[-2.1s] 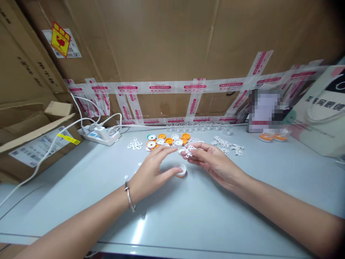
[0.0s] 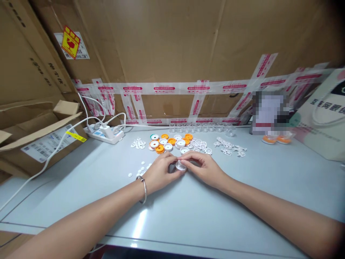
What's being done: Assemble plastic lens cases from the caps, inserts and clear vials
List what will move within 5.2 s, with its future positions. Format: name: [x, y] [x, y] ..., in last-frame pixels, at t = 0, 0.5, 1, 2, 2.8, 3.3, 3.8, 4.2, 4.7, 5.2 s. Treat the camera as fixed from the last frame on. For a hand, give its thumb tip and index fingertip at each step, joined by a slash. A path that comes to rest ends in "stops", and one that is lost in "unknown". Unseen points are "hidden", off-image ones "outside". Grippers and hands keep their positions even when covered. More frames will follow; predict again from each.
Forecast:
white lens basket insert: [180, 162] [181, 161] [178, 153] [177, 156] [177, 161] [178, 162] [181, 161] [186, 153] [187, 156] [179, 156]
white round cap body: [181, 166] [181, 165] [183, 158] [183, 160] [182, 166] [183, 168] [181, 163] [183, 161] [185, 163] [182, 162]
orange round cap top: hidden hidden [185, 161] [187, 164] [186, 171] [187, 174] [184, 170] stops
left hand: [185, 171]/[183, 167] [185, 171]/[183, 167] [183, 161]/[184, 160] [185, 166]/[184, 161] [183, 174]/[187, 168] [182, 175]/[188, 171] [183, 171]/[188, 157] [183, 172]/[184, 151] [178, 170]/[184, 162] [181, 166]/[175, 164]
right hand: [182, 162]/[178, 163] [191, 150]/[186, 146] [188, 158]/[180, 162] [187, 163]/[183, 160] [186, 166]/[182, 169] [187, 168]/[182, 171] [186, 160]/[179, 163] [188, 160]/[180, 162] [188, 159]/[181, 162] [185, 168]/[178, 164]

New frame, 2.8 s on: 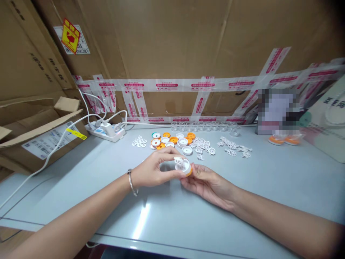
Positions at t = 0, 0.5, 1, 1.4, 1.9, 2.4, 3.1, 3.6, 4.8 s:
white lens basket insert: [179, 162] [180, 162] [184, 161] [189, 154] [190, 156] [182, 156] [178, 159] [180, 164] hidden
white round cap body: [185, 168] [186, 170] [183, 164] [186, 162] [188, 164] [184, 163] [187, 160] [186, 162] [185, 165]
orange round cap top: [189, 173] [190, 175] [186, 171] [184, 167] [186, 169] [184, 170] [191, 160] [190, 160] [189, 162]
left hand: [185, 175]/[190, 169] [185, 177]/[191, 172] [185, 172]/[191, 157] [186, 173]/[187, 151] [180, 171]/[187, 163] [183, 167]/[177, 164] [185, 166]/[182, 158] [184, 169]/[187, 163] [189, 171]/[192, 158]
right hand: [189, 167]/[185, 170] [190, 169]/[184, 172] [189, 161]/[181, 164] [191, 160]/[182, 163] [191, 160]/[183, 162] [188, 169]/[180, 164] [189, 166]/[185, 159] [189, 164]/[184, 158] [191, 161]/[187, 163]

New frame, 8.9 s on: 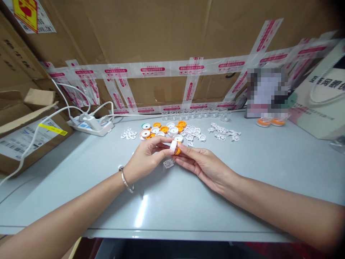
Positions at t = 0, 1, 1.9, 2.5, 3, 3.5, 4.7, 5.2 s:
white round cap body: [174, 146] [174, 147] [173, 143] [166, 145] [168, 156] [171, 144] [173, 147] [173, 147]
orange round cap top: [178, 150] [178, 150] [178, 146] [183, 139] [180, 141] [179, 144] [179, 147] [180, 147]
left hand: [175, 151]/[177, 142] [175, 153]/[176, 142] [173, 149]/[175, 136] [166, 155]/[173, 134] [170, 164]/[183, 142] [171, 151]/[173, 138] [176, 155]/[174, 143] [175, 156]/[174, 144]
right hand: [180, 145]/[174, 149] [179, 145]/[174, 151] [182, 143]/[175, 146] [190, 138]/[181, 137] [186, 140]/[180, 139] [185, 144]/[177, 145] [183, 147]/[177, 145] [182, 147]/[176, 145]

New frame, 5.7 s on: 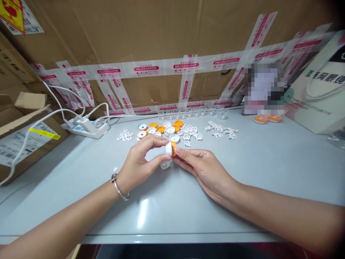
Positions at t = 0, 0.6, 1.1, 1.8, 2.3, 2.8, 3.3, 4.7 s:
orange round cap top: [174, 149] [175, 151] [174, 155] [172, 161] [170, 152] [171, 155] [171, 153] [171, 158]
left hand: [169, 157]/[169, 145] [170, 158]/[172, 146] [171, 160]/[176, 145] [162, 158]/[173, 153] [164, 154]/[169, 148] [167, 162]/[168, 148] [167, 159]/[167, 147] [165, 160]/[172, 152]
right hand: [177, 148]/[170, 148] [175, 151]/[166, 155] [173, 148]/[168, 157] [175, 148]/[172, 159] [179, 141]/[177, 156] [179, 159]/[173, 151] [174, 159]/[171, 144] [181, 157]/[165, 152]

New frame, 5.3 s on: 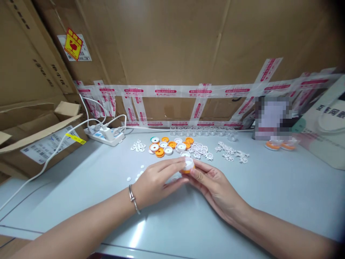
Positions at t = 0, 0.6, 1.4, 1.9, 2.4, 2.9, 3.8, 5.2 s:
white round cap body: [188, 164] [185, 171] [185, 171] [184, 172] [184, 171] [186, 172] stops
left hand: [182, 178]/[189, 168] [183, 179]/[189, 165] [184, 178]/[185, 168] [186, 180]/[183, 172] [185, 180]/[181, 171] [183, 179]/[188, 170] [181, 177]/[186, 170] [183, 177]/[188, 168]
right hand: [189, 169]/[181, 158] [186, 176]/[186, 167] [191, 168]/[183, 167] [190, 170]/[183, 168] [189, 168]/[183, 168] [191, 168]/[185, 170] [190, 168]/[182, 171] [190, 165]/[184, 167]

